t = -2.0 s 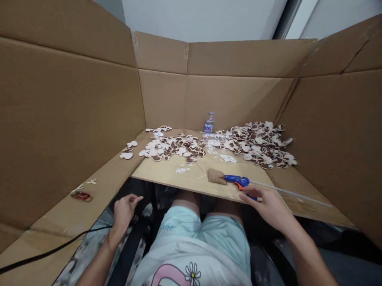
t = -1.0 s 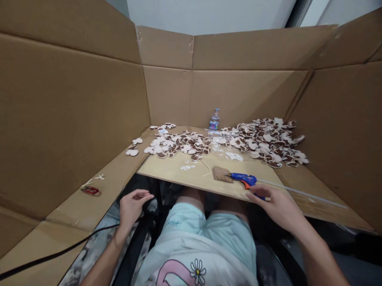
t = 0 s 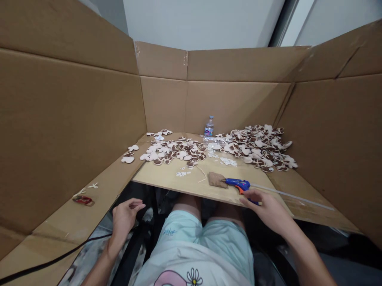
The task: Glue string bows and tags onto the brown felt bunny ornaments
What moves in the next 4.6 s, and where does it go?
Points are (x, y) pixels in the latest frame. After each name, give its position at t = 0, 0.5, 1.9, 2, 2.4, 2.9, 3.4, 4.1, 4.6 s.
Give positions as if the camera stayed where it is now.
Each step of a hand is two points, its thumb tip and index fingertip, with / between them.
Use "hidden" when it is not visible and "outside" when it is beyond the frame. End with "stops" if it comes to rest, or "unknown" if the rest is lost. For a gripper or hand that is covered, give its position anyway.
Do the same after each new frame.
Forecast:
left hand: (146, 202)/(142, 204) (142, 203)/(140, 204) (143, 201)/(140, 200) (144, 201)/(139, 197) (146, 201)/(144, 203) (172, 211)/(167, 213) (210, 254)/(210, 253) (206, 250)/(213, 251) (213, 251)/(219, 260)
right hand: (241, 197)/(241, 197) (240, 197)/(240, 198) (241, 197)/(240, 197) (240, 197)/(241, 197) (241, 197)/(240, 197) (226, 210)/(223, 203) (216, 272)/(210, 248) (219, 268)/(218, 251) (222, 264)/(220, 256)

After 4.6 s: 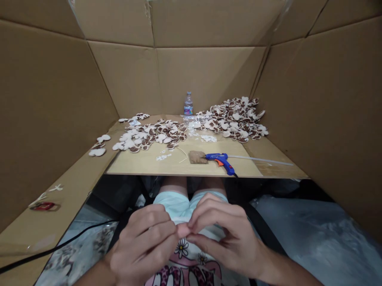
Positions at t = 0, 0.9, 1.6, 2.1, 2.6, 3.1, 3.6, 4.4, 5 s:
left hand: (180, 233)/(187, 239) (181, 224)/(192, 246) (179, 232)/(190, 245) (185, 253)/(198, 242) (183, 243)/(195, 232) (143, 195)/(143, 198) (122, 199)/(122, 202) (114, 184)/(118, 196) (121, 183)/(112, 208)
right hand: (191, 241)/(188, 236) (193, 239)/(186, 237) (193, 245)/(195, 235) (193, 257)/(198, 237) (196, 267)/(193, 241) (211, 204)/(215, 199) (218, 176)/(218, 175) (223, 167)/(224, 166) (215, 166)/(217, 166)

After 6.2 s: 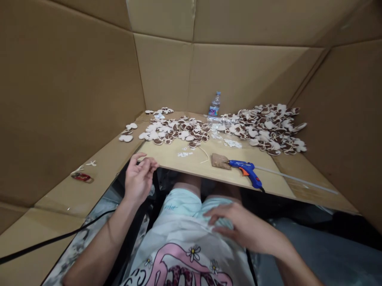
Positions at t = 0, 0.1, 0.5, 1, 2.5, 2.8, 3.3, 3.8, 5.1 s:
blue hot glue gun: (245, 167) (245, 167) (243, 165) (247, 160) (253, 160) (247, 160) (254, 155) (249, 158) (257, 159)
brown felt bunny ornament: hidden hidden hidden (192, 137) (212, 150) (208, 144) (202, 151) (204, 159) (203, 158)
left hand: (155, 161)/(148, 156) (171, 156)/(167, 151) (197, 141)/(196, 138) (196, 137)/(193, 135) (214, 153)/(213, 148) (210, 147)/(208, 149) (205, 156)/(204, 152) (210, 167)/(211, 157) (211, 170)/(210, 159)
right hand: (217, 223)/(206, 214) (232, 188)/(229, 182) (248, 174)/(249, 172) (252, 170)/(248, 167) (250, 171)/(249, 167) (247, 171)/(247, 168) (246, 165)/(250, 161) (244, 176)/(246, 166) (252, 177)/(254, 164)

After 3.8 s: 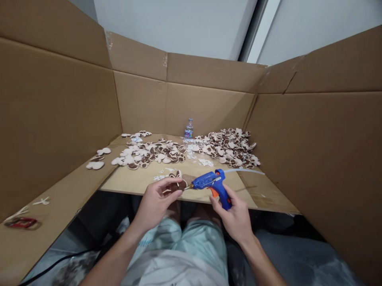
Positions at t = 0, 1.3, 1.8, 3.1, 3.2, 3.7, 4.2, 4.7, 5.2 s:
brown felt bunny ornament: (177, 184) (175, 183) (167, 177) (151, 176) (152, 177) (166, 181) (169, 183) (171, 186) (173, 188)
small white tag: hidden hidden hidden hidden (171, 190) (181, 192) (177, 192) (177, 194) (173, 196)
left hand: (182, 191)/(183, 181) (182, 194)/(182, 184) (172, 183)/(170, 176) (157, 180)/(157, 171) (159, 180)/(159, 172) (170, 191)/(171, 182) (173, 194)/(174, 186) (175, 196)/(174, 192) (178, 198)/(171, 195)
right hand: (212, 196)/(214, 186) (218, 196)/(219, 184) (219, 186)/(221, 185) (168, 195)/(166, 196) (171, 191)/(168, 190) (183, 193)/(186, 191) (178, 193)/(180, 193) (180, 193)/(186, 196) (191, 195)/(189, 182)

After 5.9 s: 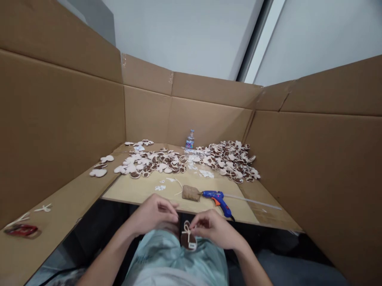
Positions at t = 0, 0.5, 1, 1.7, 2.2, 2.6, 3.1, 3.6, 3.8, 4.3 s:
blue hot glue gun: (217, 196) (217, 196) (218, 193) (215, 186) (210, 191) (212, 191) (213, 191) (214, 190) (215, 191) (218, 193)
brown felt bunny ornament: hidden hidden (147, 169) (175, 190) (179, 192) (179, 192) (179, 192) (179, 192) (179, 191) (169, 187)
left hand: (179, 222)/(180, 217) (144, 174)/(146, 170) (149, 175)/(154, 172) (180, 194)/(175, 178) (182, 195)/(177, 184) (182, 195)/(177, 184) (182, 195)/(176, 183) (182, 195)/(176, 184) (182, 195)/(176, 184) (172, 187)/(163, 182)
right hand: (194, 220)/(192, 219) (223, 204)/(223, 197) (223, 202)/(220, 199) (215, 198)/(217, 189) (211, 205)/(214, 193) (214, 204)/(216, 192) (215, 204)/(217, 193) (217, 205)/(218, 192) (218, 205)/(219, 192) (218, 199)/(219, 198)

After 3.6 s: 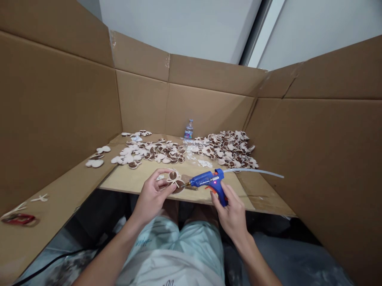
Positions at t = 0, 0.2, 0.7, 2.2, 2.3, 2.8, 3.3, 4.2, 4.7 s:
brown felt bunny ornament: (175, 181) (175, 181) (166, 176) (148, 168) (148, 168) (151, 170) (158, 172) (165, 175) (168, 177)
small white tag: hidden hidden hidden (167, 171) (167, 171) (170, 164) (172, 182) (169, 182) (172, 186)
left hand: (178, 184)/(172, 173) (178, 184)/(172, 174) (169, 177)/(159, 172) (148, 168)/(150, 164) (149, 169)/(150, 164) (153, 169)/(152, 168) (158, 172)/(155, 172) (164, 177)/(162, 177) (170, 183)/(164, 179)

